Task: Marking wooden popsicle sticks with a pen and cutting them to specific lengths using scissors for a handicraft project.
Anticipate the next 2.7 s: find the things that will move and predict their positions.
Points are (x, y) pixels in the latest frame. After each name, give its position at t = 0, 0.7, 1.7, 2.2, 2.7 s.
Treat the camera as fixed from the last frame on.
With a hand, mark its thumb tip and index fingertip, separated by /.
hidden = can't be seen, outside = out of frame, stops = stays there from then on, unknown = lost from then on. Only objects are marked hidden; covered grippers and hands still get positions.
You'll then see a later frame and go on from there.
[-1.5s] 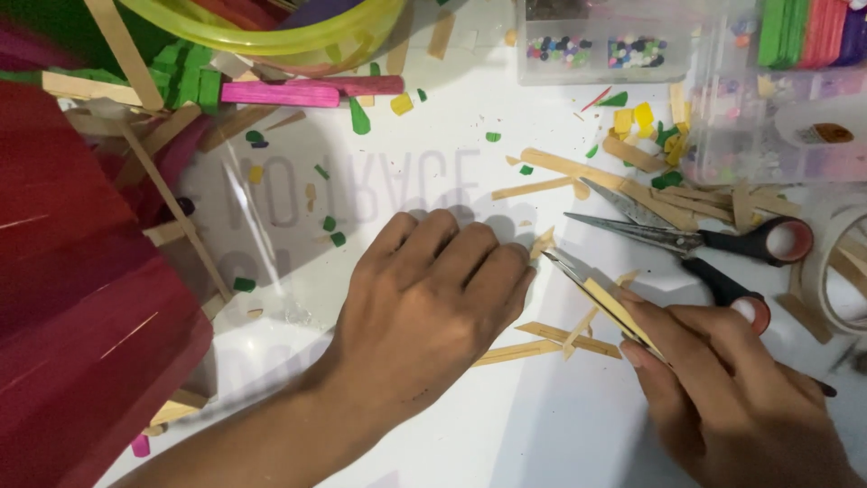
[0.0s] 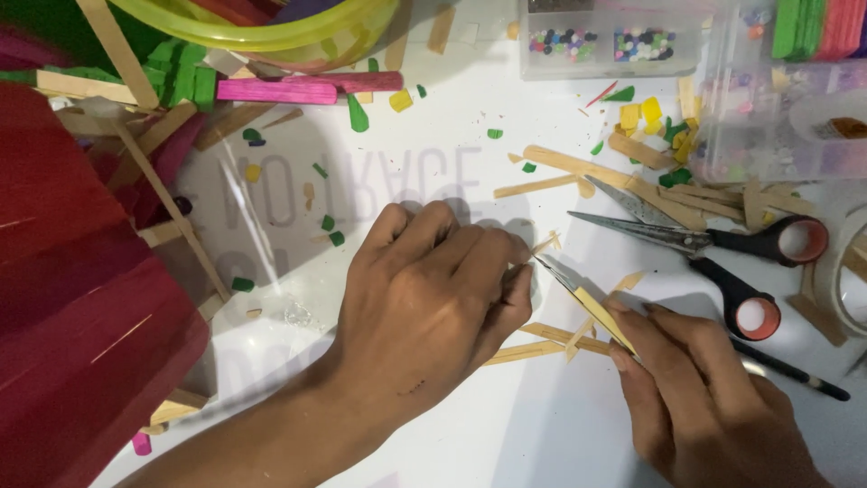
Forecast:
yellow craft knife: (599, 313) (633, 308) (598, 311) (594, 314) (583, 310)
left hand: (520, 252)/(498, 269) (523, 254)/(491, 277) (513, 251)/(487, 276) (509, 248)/(490, 282) (514, 249)/(489, 284)
right hand: (630, 343)/(621, 299) (668, 366)/(664, 295) (641, 359)/(617, 306) (653, 388)/(610, 311) (642, 378)/(598, 307)

